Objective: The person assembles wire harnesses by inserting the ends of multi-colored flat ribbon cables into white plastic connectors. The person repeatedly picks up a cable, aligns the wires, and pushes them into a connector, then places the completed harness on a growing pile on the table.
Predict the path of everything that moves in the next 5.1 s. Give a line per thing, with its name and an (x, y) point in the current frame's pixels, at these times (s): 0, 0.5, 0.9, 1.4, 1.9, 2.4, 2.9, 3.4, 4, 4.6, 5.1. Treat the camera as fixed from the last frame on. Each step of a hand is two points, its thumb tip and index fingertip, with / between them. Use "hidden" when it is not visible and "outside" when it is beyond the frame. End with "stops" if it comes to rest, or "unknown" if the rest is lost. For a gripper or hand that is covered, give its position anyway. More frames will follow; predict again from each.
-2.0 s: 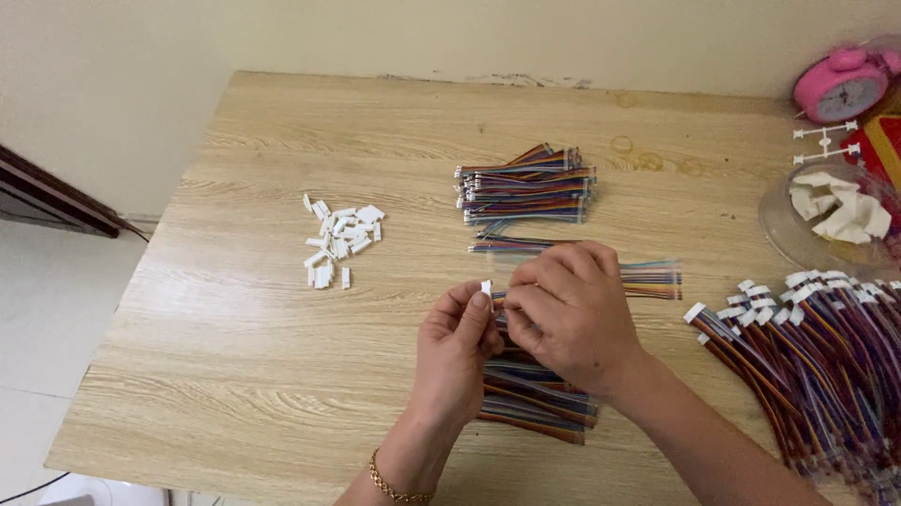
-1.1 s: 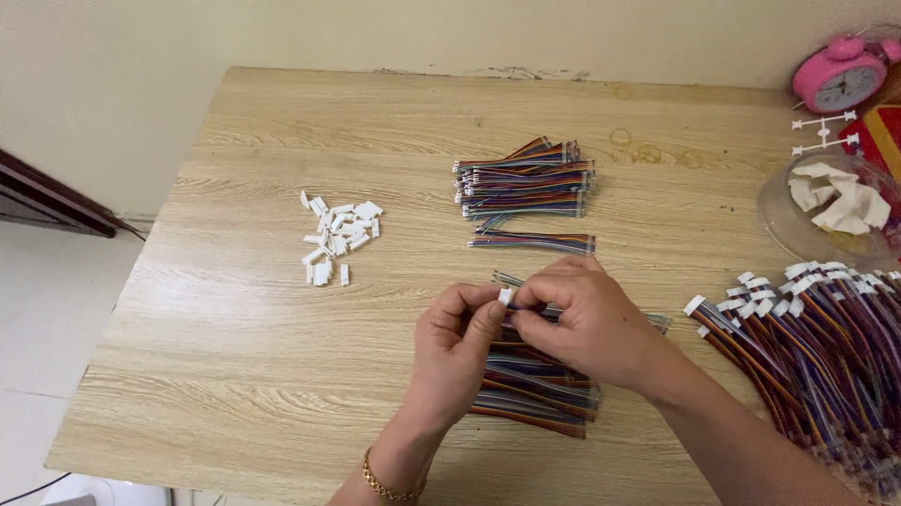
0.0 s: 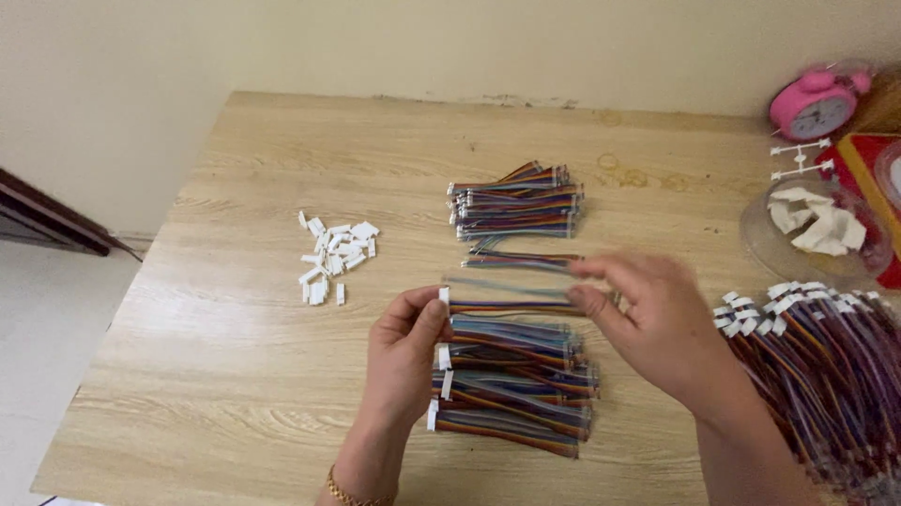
multicolored ribbon cable: (518, 298) (530, 302) (500, 282) (492, 296) (527, 310) (538, 316) (520, 312) (523, 319) (523, 315) (540, 335) (530, 333)
white plastic connector: (443, 298) (445, 312) hidden hidden hidden hidden hidden hidden hidden (501, 343) (497, 334)
left hand: (439, 305)/(446, 295) (444, 304)/(447, 288) (540, 310)/(531, 296) (510, 299)/(513, 306) (465, 290)/(468, 304) (500, 301)/(504, 309) (478, 288)/(501, 307) (504, 307)/(508, 315) (489, 296)/(512, 315) (475, 297)/(481, 291) (494, 326)/(501, 334)
right hand: (573, 293)/(578, 265) (577, 286)/(565, 293) (548, 301)/(545, 305) (549, 312)/(549, 315) (588, 311)/(586, 323) (513, 306)/(510, 307) (527, 312)/(532, 321) (529, 320)/(534, 327) (530, 313)/(533, 318) (536, 309)/(539, 312) (531, 319)/(537, 321)

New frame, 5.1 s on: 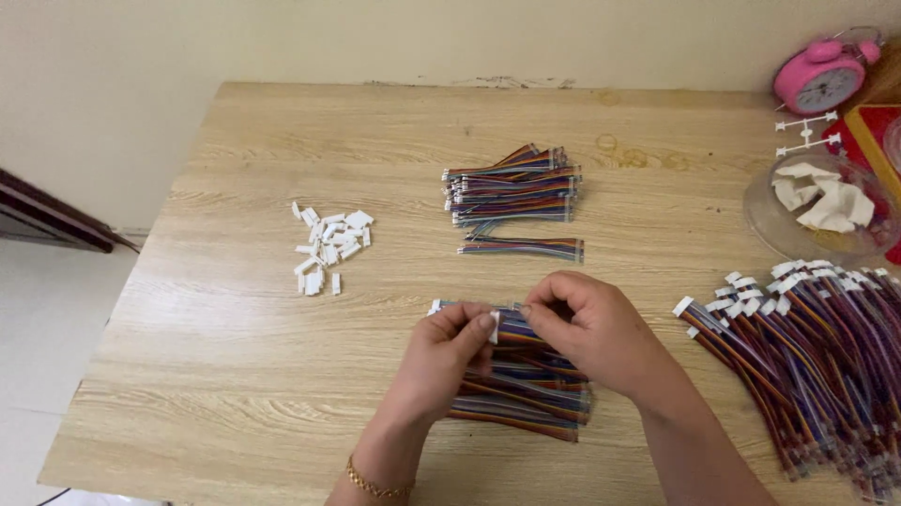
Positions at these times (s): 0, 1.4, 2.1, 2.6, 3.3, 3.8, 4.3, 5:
multicolored ribbon cable: (528, 325) (520, 315) (523, 312) (545, 317) (550, 318) stops
white plastic connector: (494, 326) (495, 313) (497, 313) (498, 313) (498, 312) stops
left hand: (491, 318)/(499, 326) (490, 306)/(501, 295) (503, 315)/(511, 294) (488, 304)/(505, 301) (486, 303)/(502, 299) (491, 304)/(505, 299) (496, 307)/(509, 308) (495, 304)/(511, 311)

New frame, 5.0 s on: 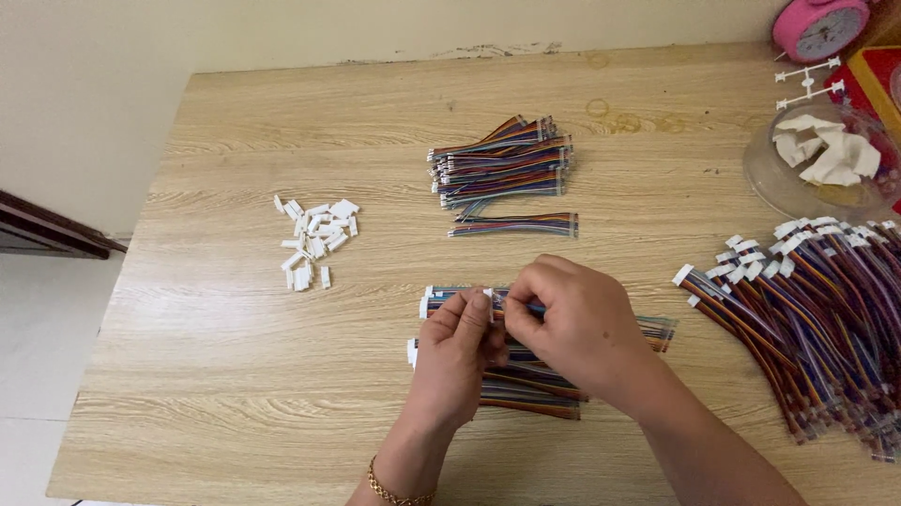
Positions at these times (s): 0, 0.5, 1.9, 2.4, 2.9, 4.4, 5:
multicolored ribbon cable: (538, 309) (542, 307) (515, 323) (514, 322) (522, 304) hidden hidden
white plastic connector: (489, 298) (492, 300) (485, 313) (484, 311) (484, 309) (416, 317) (416, 317)
multicolored ribbon cable: (514, 224) (514, 224) (514, 224) (514, 224) (514, 224) (459, 295) (450, 257)
left hand: (481, 295)/(498, 301) (486, 300)/(502, 300) (478, 305)/(490, 305) (479, 304)/(490, 306) (483, 311)/(488, 319) (523, 301)/(518, 267) (495, 282)/(502, 283)
right hand: (507, 306)/(523, 303) (514, 311)/(525, 305) (505, 312)/(511, 314) (503, 309)/(510, 309) (497, 313)/(507, 305) (551, 265)/(538, 254) (522, 286)/(512, 286)

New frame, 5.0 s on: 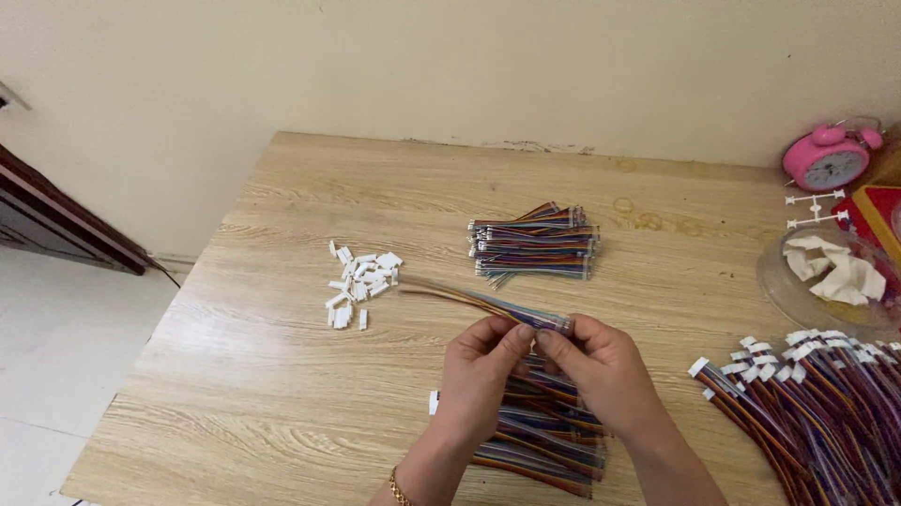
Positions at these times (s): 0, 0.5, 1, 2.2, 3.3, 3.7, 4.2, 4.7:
multicolored ribbon cable: (487, 301) (484, 301) (485, 301) (520, 318) (560, 316) (565, 317) (566, 327) (565, 336)
left hand: (525, 329)/(531, 332) (517, 319)/(524, 327) (520, 320)/(525, 330) (444, 297)/(453, 298) (512, 324)/(519, 326) (513, 328)/(522, 325) (506, 323)/(514, 333) (507, 325)/(512, 343)
right hand: (548, 338)/(538, 336) (551, 335)/(538, 336) (551, 334)/(540, 339) (577, 352)/(571, 367) (530, 344)/(526, 355) (538, 335)/(538, 349) (537, 343)/(539, 357) (534, 349)/(538, 362)

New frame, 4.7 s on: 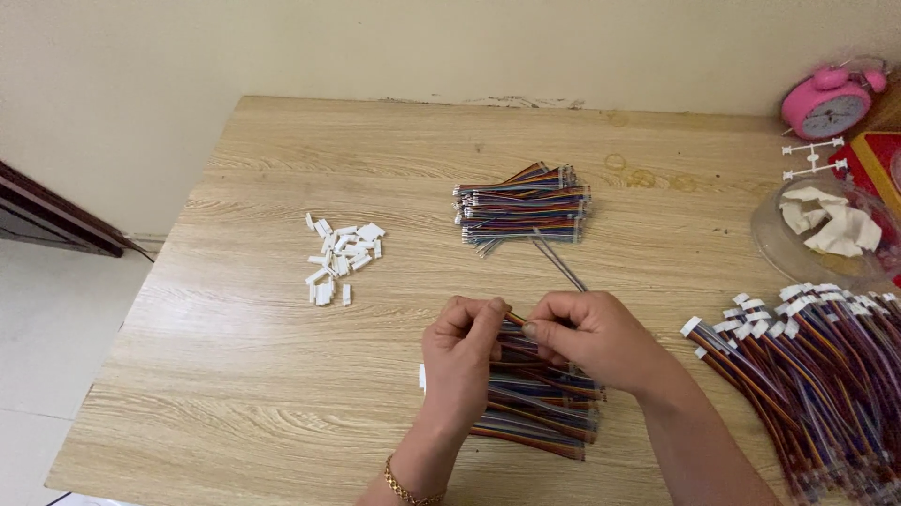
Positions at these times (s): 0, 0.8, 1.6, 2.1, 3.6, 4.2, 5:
multicolored ribbon cable: (560, 312) (547, 307) (553, 301) (554, 305) (592, 313) (606, 313) (611, 312)
white plastic connector: (346, 294) (346, 294) (401, 298) (439, 301) (508, 319) stops
left hand: (499, 304)/(506, 322) (497, 308)/(502, 318) (375, 295)/(353, 293) (449, 304)/(442, 295) (495, 318)/(512, 296) (497, 318)/(511, 299) (503, 318)/(512, 294)
right hand: (529, 327)/(533, 340) (519, 322)/(509, 326) (531, 313)/(527, 319) (531, 315)/(525, 321) (527, 338)/(544, 354) (531, 340)/(545, 348) (536, 338)/(544, 343)

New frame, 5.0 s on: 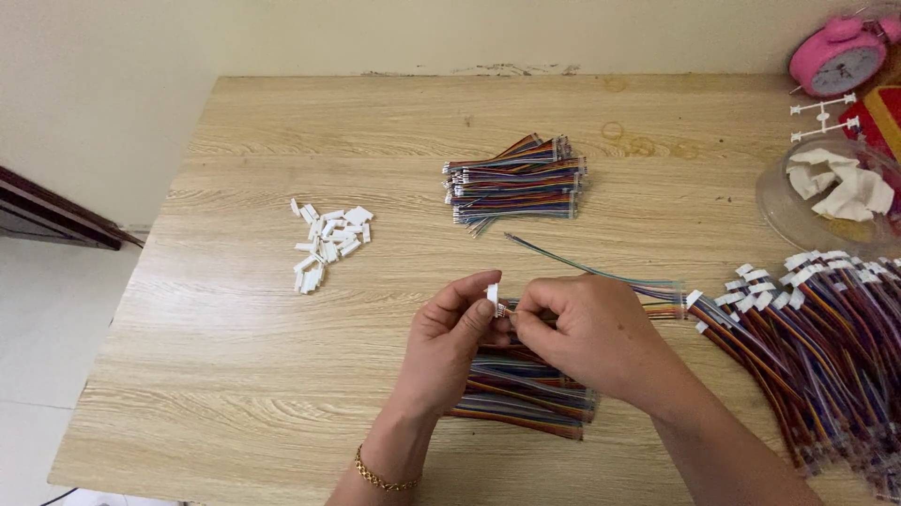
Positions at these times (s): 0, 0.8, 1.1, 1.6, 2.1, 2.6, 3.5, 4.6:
multicolored ribbon cable: (598, 291) (604, 293) (605, 294) (610, 293) (616, 290) (611, 290) (607, 293) (534, 285)
white plastic connector: (493, 298) (499, 299) (501, 298) (503, 300) (505, 302) (506, 304) (504, 306) (443, 287)
left hand: (489, 302)/(498, 277) (497, 307)/(506, 280) (499, 307)/(506, 278) (498, 305)/(508, 281) (497, 306)/(509, 282) (501, 310)/(510, 284) (501, 311)/(508, 285) (439, 295)/(444, 271)
right hand: (520, 322)/(530, 326) (526, 320)/(531, 320) (531, 317)/(533, 320) (529, 322)/(537, 319) (529, 323)/(539, 326) (531, 318)/(536, 320) (526, 322)/(537, 323) (599, 269)/(591, 239)

